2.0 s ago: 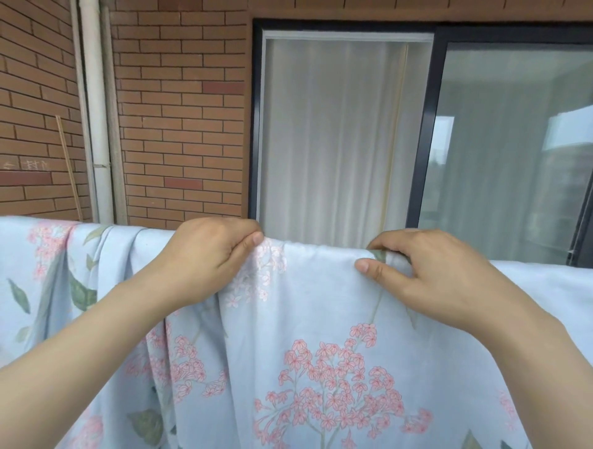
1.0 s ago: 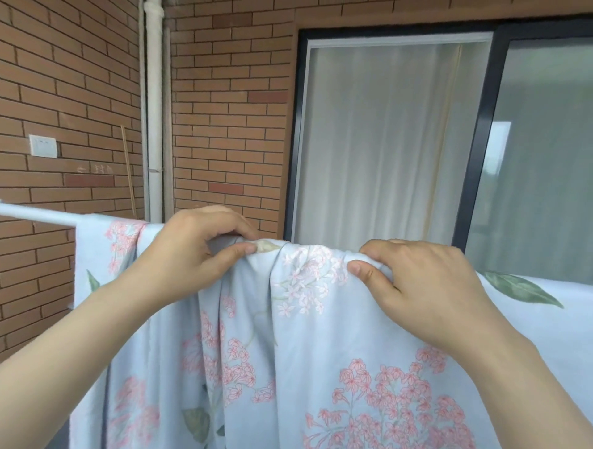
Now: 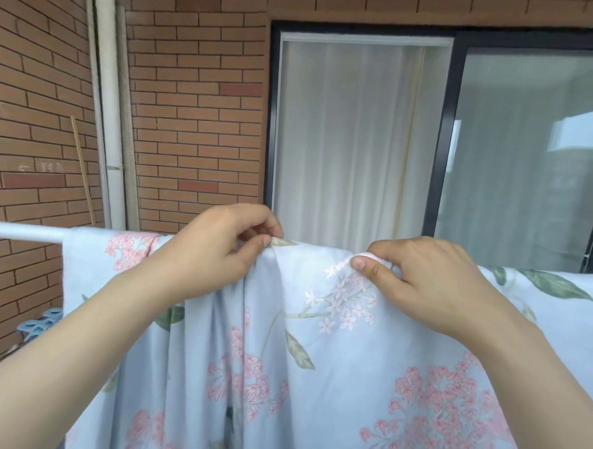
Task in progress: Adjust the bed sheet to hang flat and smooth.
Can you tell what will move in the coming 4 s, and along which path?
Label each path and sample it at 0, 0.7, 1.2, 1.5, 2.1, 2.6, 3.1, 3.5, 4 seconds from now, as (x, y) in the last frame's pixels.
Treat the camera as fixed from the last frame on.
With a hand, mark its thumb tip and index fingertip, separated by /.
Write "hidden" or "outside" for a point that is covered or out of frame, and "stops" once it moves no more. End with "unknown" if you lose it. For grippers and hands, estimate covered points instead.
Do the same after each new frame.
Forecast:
light blue floral bed sheet: (329, 350) (321, 344) (292, 341) (284, 342) (272, 340) (276, 343) (268, 340) (241, 337) (246, 331)
left hand: (268, 234)/(280, 240) (300, 260)/(275, 261) (241, 249)/(246, 244) (237, 244)/(245, 240) (193, 232)/(201, 237) (220, 249)/(208, 252) (207, 234)/(190, 251) (214, 230)/(184, 250) (183, 231)/(188, 237)
right hand: (362, 256)/(392, 276) (322, 258)/(314, 239) (298, 256)/(325, 269) (296, 255)/(325, 269) (298, 253)/(335, 272) (297, 253)/(332, 272) (290, 253)/(337, 273) (247, 228)/(287, 265) (263, 220)/(294, 261)

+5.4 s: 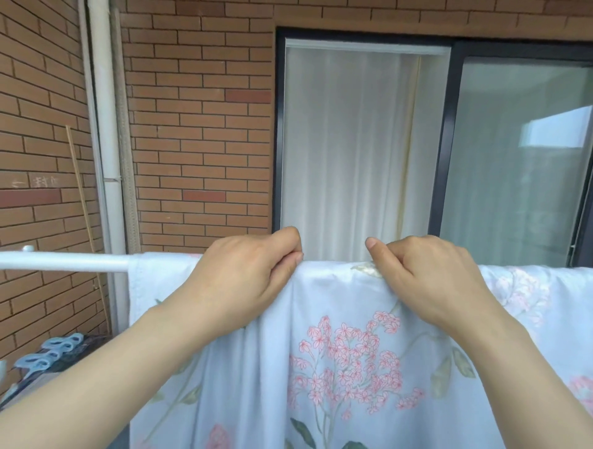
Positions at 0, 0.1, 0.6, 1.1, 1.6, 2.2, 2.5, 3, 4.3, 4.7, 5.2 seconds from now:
light blue floral bed sheet: (352, 356) (357, 356) (349, 356) (349, 357) (322, 358) (323, 358) (322, 360) (297, 363) (252, 355) (237, 350) (218, 348)
left hand: (301, 257)/(288, 263) (306, 258)/(297, 264) (266, 269)/(268, 261) (271, 260)/(269, 265) (205, 248)/(202, 258) (265, 263)/(262, 267) (242, 260)/(235, 266) (186, 251)/(178, 263) (174, 259)/(176, 266) (185, 255)/(183, 265) (161, 268)/(170, 257)
right hand: (372, 234)/(412, 275) (373, 236)/(410, 272) (333, 238)/(367, 277) (333, 236)/(365, 276) (333, 238)/(367, 278) (325, 236)/(356, 278) (330, 237)/(367, 278) (311, 249)/(360, 279) (265, 250)/(318, 282) (214, 239)/(244, 271) (233, 245)/(251, 271)

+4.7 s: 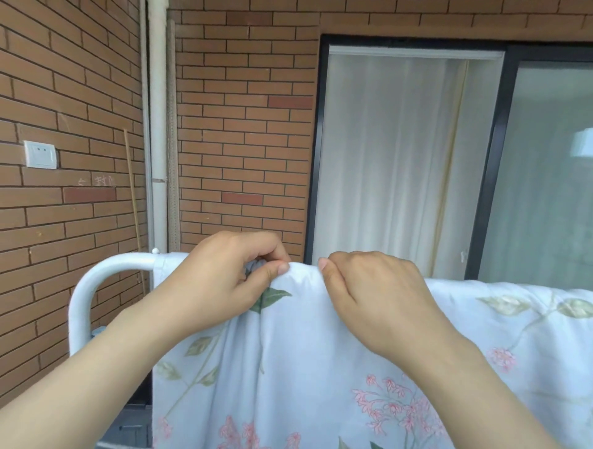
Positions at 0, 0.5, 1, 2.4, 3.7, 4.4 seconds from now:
light blue floral bed sheet: (347, 366) (325, 361) (313, 354) (289, 358) (278, 359) (234, 363)
left hand: (286, 264)/(284, 273) (267, 276)/(270, 264) (263, 263)/(259, 269) (198, 247)/(201, 254) (194, 262)/(203, 268) (178, 252)/(185, 240)
right hand: (319, 249)/(348, 284) (328, 256)/(355, 284) (328, 253)/(357, 281) (322, 255)/(351, 286) (313, 257)/(348, 286) (234, 249)/(245, 275)

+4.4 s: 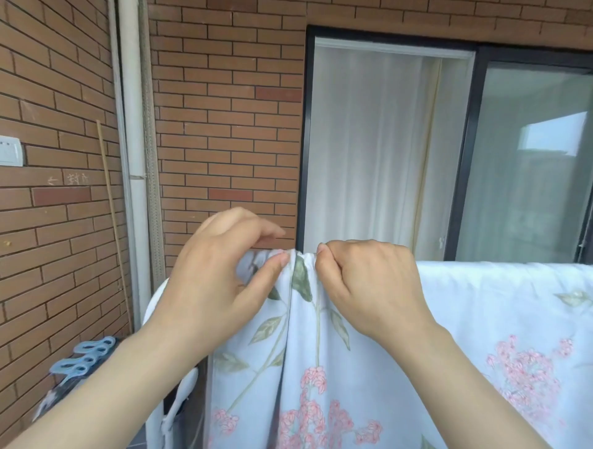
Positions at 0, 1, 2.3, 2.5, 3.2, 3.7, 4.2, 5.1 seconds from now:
light blue floral bed sheet: (371, 366) (361, 365) (353, 364) (351, 365) (337, 354) (304, 357) (267, 383) (106, 393)
left hand: (284, 256)/(284, 241) (275, 298)/(241, 279) (214, 258)/(237, 251) (204, 259)/(229, 258) (209, 259)/(249, 254) (213, 257)/(242, 258) (188, 253)/(202, 255) (172, 293)/(180, 263)
right hand: (329, 248)/(359, 275) (327, 244)/(356, 275) (330, 246)/(358, 278) (334, 248)/(362, 280) (336, 248)/(368, 280) (329, 246)/(362, 273) (316, 246)/(330, 282) (126, 310)/(197, 254)

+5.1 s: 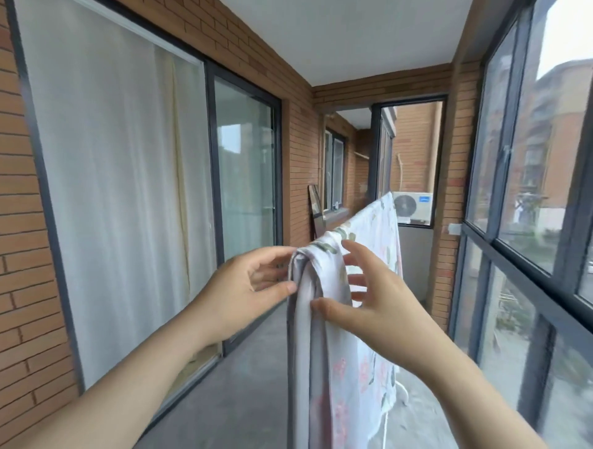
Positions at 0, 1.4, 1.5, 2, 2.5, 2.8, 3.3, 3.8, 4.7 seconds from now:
light blue floral bed sheet: (352, 352) (329, 389) (325, 403) (312, 438) outside outside outside outside (322, 448)
left hand: (293, 286)/(305, 253) (256, 309)/(259, 321) (254, 317)/(263, 329) (222, 401)/(211, 433) outside outside outside outside outside
right hand: (314, 302)/(338, 235) (279, 322)/(294, 293) (277, 325)/(298, 290) (247, 379)/(240, 377) (160, 353)/(142, 363) (135, 341)/(119, 345) (104, 361)/(81, 369) (228, 428)/(229, 400) outside

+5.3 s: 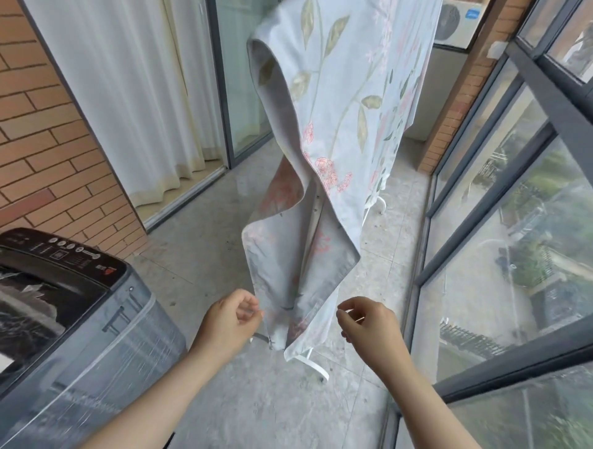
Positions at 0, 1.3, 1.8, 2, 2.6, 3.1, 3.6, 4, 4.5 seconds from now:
light blue floral bed sheet: (334, 157) (304, 285) (293, 290) (296, 291) (299, 297) (300, 306) (302, 310) (299, 311) (303, 315)
left hand: (260, 312)/(257, 308) (275, 338)/(272, 333) (262, 344)/(258, 346) (261, 346)/(259, 349) (266, 359)/(260, 366) (266, 369)/(263, 372) (269, 373)/(266, 376) (268, 373)/(265, 376) (272, 375)/(271, 377)
right hand: (342, 312)/(337, 312) (282, 351)/(296, 351) (302, 366)/(302, 376) (299, 369)/(300, 379) (288, 377)/(288, 383) (279, 380)/(278, 389) (275, 379)/(273, 387) (276, 380)/(275, 388) (279, 381)/(276, 390)

